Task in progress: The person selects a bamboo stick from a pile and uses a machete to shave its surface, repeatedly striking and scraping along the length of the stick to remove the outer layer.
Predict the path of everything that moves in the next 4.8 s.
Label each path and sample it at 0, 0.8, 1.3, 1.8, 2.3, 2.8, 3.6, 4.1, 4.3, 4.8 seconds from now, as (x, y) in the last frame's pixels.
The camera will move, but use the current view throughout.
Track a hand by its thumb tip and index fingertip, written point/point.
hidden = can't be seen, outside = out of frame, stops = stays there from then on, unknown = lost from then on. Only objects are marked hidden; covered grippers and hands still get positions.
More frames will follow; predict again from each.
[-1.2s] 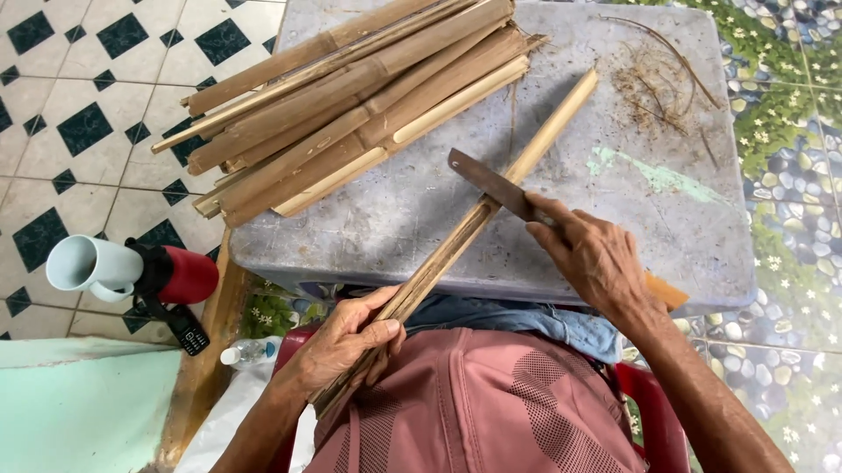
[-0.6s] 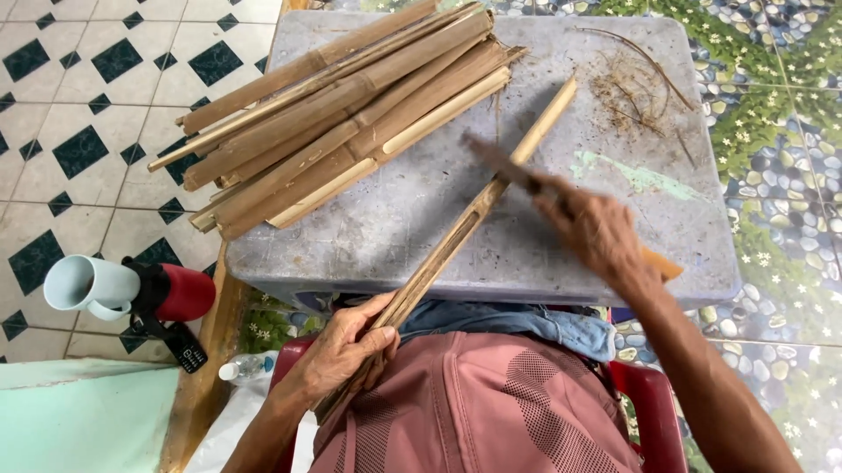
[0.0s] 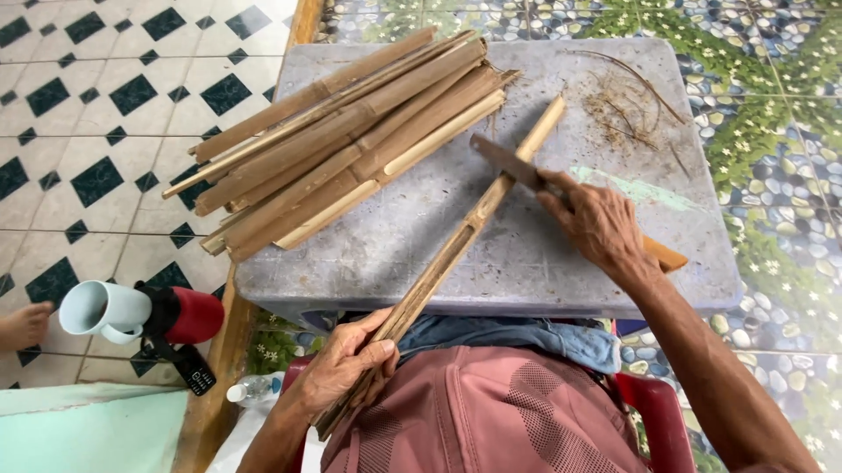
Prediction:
split bamboo stick: (447, 258) (446, 258) (446, 255) (450, 254) (464, 241) (458, 246) (449, 254) (453, 249) (454, 257) (442, 250)
machete with wooden handle: (572, 200) (582, 156) (586, 135) (598, 172) (586, 196) (609, 155) (617, 149) (545, 251) (553, 256) (600, 189)
left hand: (394, 340)/(410, 302) (398, 340)/(412, 298) (399, 340)/(414, 300) (391, 343)/(404, 299) (394, 338)/(401, 298) (392, 337)/(401, 295) (388, 344)/(405, 293) (387, 341)/(403, 293) (387, 344)/(403, 295) (368, 359)/(383, 307)
right hand: (550, 192)/(547, 169) (553, 147)/(560, 131) (559, 121)/(566, 112) (569, 160)/(569, 146) (558, 187)/(558, 175) (578, 145)/(582, 134) (588, 140)/(590, 129) (538, 244)/(525, 210) (532, 253)/(524, 222) (574, 182)/(573, 167)

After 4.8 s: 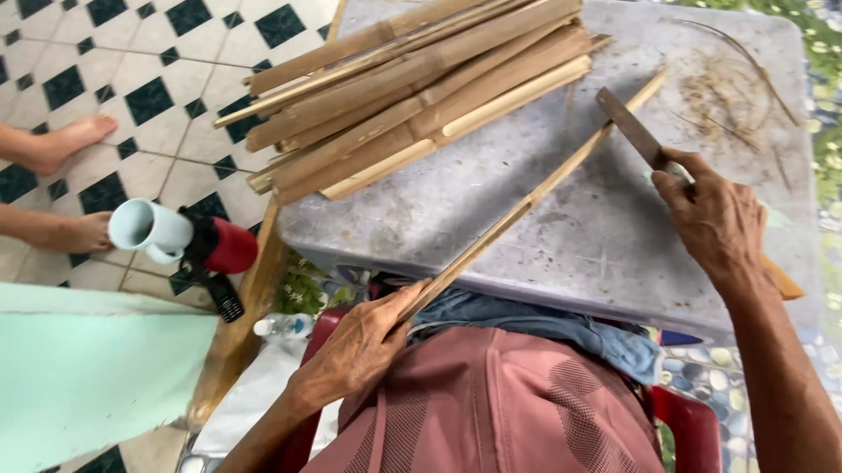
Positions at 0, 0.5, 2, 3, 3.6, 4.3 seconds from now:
split bamboo stick: (500, 227) (499, 226) (508, 209) (517, 219) (526, 220) (526, 223)
machete with wooden handle: (691, 188) (663, 187) (582, 268) (601, 271) (626, 232) (596, 256)
left hand: (405, 326)/(428, 277) (410, 316)/(427, 278) (426, 282)/(420, 288) (426, 306)/(418, 313) (435, 316)/(450, 292) (437, 310)/(460, 311)
right hand: (661, 176)/(662, 158) (669, 160)/(655, 188) (559, 246)/(563, 262) (578, 244)/(581, 265) (611, 207)/(603, 231) (577, 221)/(588, 251)

